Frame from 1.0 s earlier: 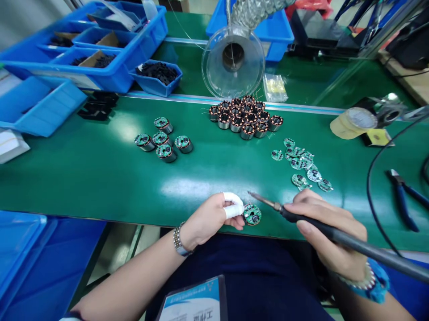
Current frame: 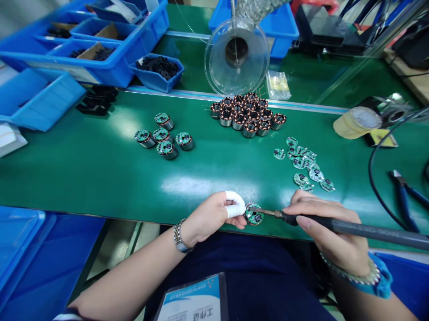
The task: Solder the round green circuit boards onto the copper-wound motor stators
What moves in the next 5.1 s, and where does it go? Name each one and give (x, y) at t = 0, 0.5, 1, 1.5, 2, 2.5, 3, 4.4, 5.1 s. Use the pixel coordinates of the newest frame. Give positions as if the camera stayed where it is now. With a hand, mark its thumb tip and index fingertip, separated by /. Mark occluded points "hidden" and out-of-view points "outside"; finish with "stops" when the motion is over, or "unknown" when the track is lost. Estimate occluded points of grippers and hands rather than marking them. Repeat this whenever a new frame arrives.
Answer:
soldering iron: (328, 224) (355, 211) (385, 154) (292, 223) (286, 217) (287, 216) (286, 219) stops
stator with green circuit board on top: (253, 214) (255, 214) (254, 214) (260, 211) (261, 209) stops
left hand: (250, 210)/(246, 213) (250, 209)/(245, 212) (252, 208)/(246, 212) (256, 213)/(251, 213) (258, 213)/(252, 213) (258, 215)/(255, 215) (247, 216)/(250, 207) (248, 216)/(250, 212) (248, 228)/(256, 215)
right hand: (296, 218)/(284, 214) (331, 200)/(321, 194) (375, 133)/(377, 128) (268, 225)/(270, 208) (265, 217)/(263, 200) stops

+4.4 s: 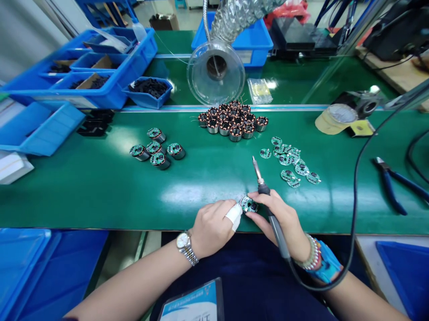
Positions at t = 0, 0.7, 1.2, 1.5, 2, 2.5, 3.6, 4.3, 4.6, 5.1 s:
left hand: (238, 215)/(240, 211) (239, 226)/(246, 213) (231, 217)/(237, 208) (236, 207)/(241, 194) (239, 204)/(243, 199) (240, 205)/(241, 206) (236, 201)/(237, 207) (233, 204)/(236, 201) (238, 207)/(234, 207) (235, 207)/(235, 210)

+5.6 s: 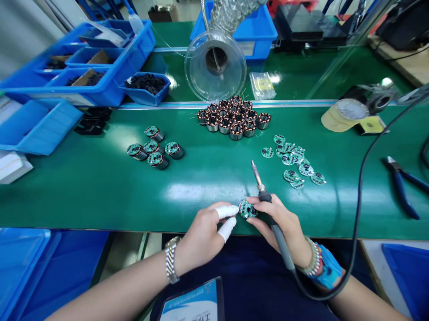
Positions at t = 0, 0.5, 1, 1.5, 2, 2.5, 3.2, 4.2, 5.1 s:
soldering iron: (272, 222) (273, 221) (276, 220) (276, 220) (275, 221) (275, 221) (279, 221) (316, 195) (316, 193)
stator with green circuit board on top: (247, 210) (246, 210) (240, 210) (238, 212) (241, 212) (240, 212) (242, 214) (145, 127) (142, 122)
left hand: (234, 221)/(243, 213) (231, 219)/(244, 211) (231, 214)/(242, 206) (239, 211)/(245, 212) (241, 209)/(243, 210) (241, 210)/(244, 212) (253, 224)/(249, 194) (173, 138)/(167, 125) (220, 143)/(223, 124)
right hand: (252, 220)/(252, 210) (253, 220)/(251, 209) (255, 220)/(257, 208) (255, 219)/(257, 208) (254, 218)/(256, 207) (254, 218)/(256, 207) (258, 217)/(261, 204) (292, 189)/(303, 175) (295, 186)/(301, 172)

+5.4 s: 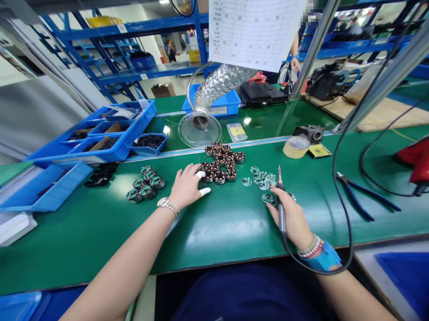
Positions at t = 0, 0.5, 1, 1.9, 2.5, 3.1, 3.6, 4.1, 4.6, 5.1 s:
soldering iron: (282, 207) (267, 216) (267, 237) (256, 247) (253, 243) (249, 240) (250, 245) (250, 248) (253, 246) (256, 245)
copper-wound motor stator: (202, 177) (203, 177) (215, 215) (226, 251) (233, 241) (233, 241) (233, 242) (234, 246) (234, 241) (235, 239)
round green circuit board: (269, 199) (258, 208) (257, 229) (245, 245) (242, 238) (238, 239) (238, 239) (238, 243) (238, 239) (238, 237)
left hand: (207, 188)/(205, 175) (206, 183)/(207, 176) (209, 219)/(216, 216) (216, 265)/(217, 252) (226, 284)/(229, 269) (226, 239)/(226, 242) (221, 253)/(219, 252) (228, 244)/(229, 244) (229, 243)/(233, 239) (234, 241)/(233, 242)
right hand: (270, 203)/(269, 189) (257, 215)/(254, 202) (251, 235)/(250, 221) (235, 257)/(238, 235) (237, 251)/(236, 233) (232, 252)/(232, 232) (230, 254)/(232, 234) (232, 256)/(232, 235) (239, 251)/(235, 235) (240, 244)/(234, 233)

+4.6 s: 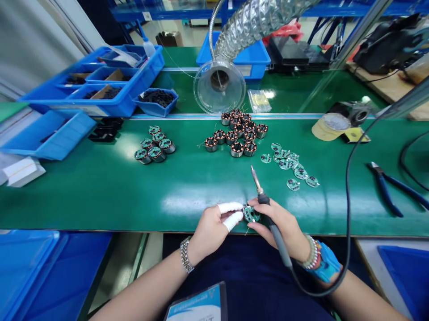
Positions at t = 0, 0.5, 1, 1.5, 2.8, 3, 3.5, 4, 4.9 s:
soldering iron: (271, 223) (276, 222) (265, 219) (312, 231) (306, 229) (306, 229) (289, 226) (276, 225) (278, 215)
left hand: (245, 216)/(248, 213) (251, 214)/(249, 216) (249, 208)/(246, 213) (247, 208)/(244, 213) (244, 210)/(244, 212) unknown
right hand: (253, 225)/(253, 209) (255, 218)/(254, 207) (254, 212)/(246, 208) (288, 224)/(279, 208) (283, 225)/(271, 218) (283, 224)/(271, 217) unknown

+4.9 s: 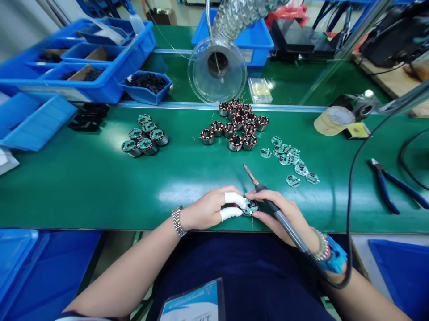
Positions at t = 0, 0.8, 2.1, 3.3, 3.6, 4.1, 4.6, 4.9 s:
soldering iron: (278, 214) (278, 214) (303, 249) (271, 212) (276, 217) (273, 218) (263, 206) (261, 202)
copper-wound motor stator: (250, 209) (249, 208) (249, 208) (247, 208) (249, 211) (247, 209) (240, 200) (240, 199)
round green circuit board: (251, 207) (250, 206) (250, 205) (248, 207) (251, 209) (249, 207) (241, 198) (241, 197)
left hand: (243, 212)/(248, 214) (240, 210)/(241, 212) (238, 211)/(241, 213) (238, 211)/(241, 212) (236, 222)/(240, 220) (240, 222)/(243, 221) (232, 205)/(231, 207) (236, 197)/(235, 201)
right hand: (256, 214)/(251, 196) (256, 213)/(251, 197) (285, 239)/(269, 232) (258, 214)/(246, 200) (258, 220)/(252, 202) (253, 218)/(251, 201) (243, 208)/(243, 191) (238, 208)/(242, 187)

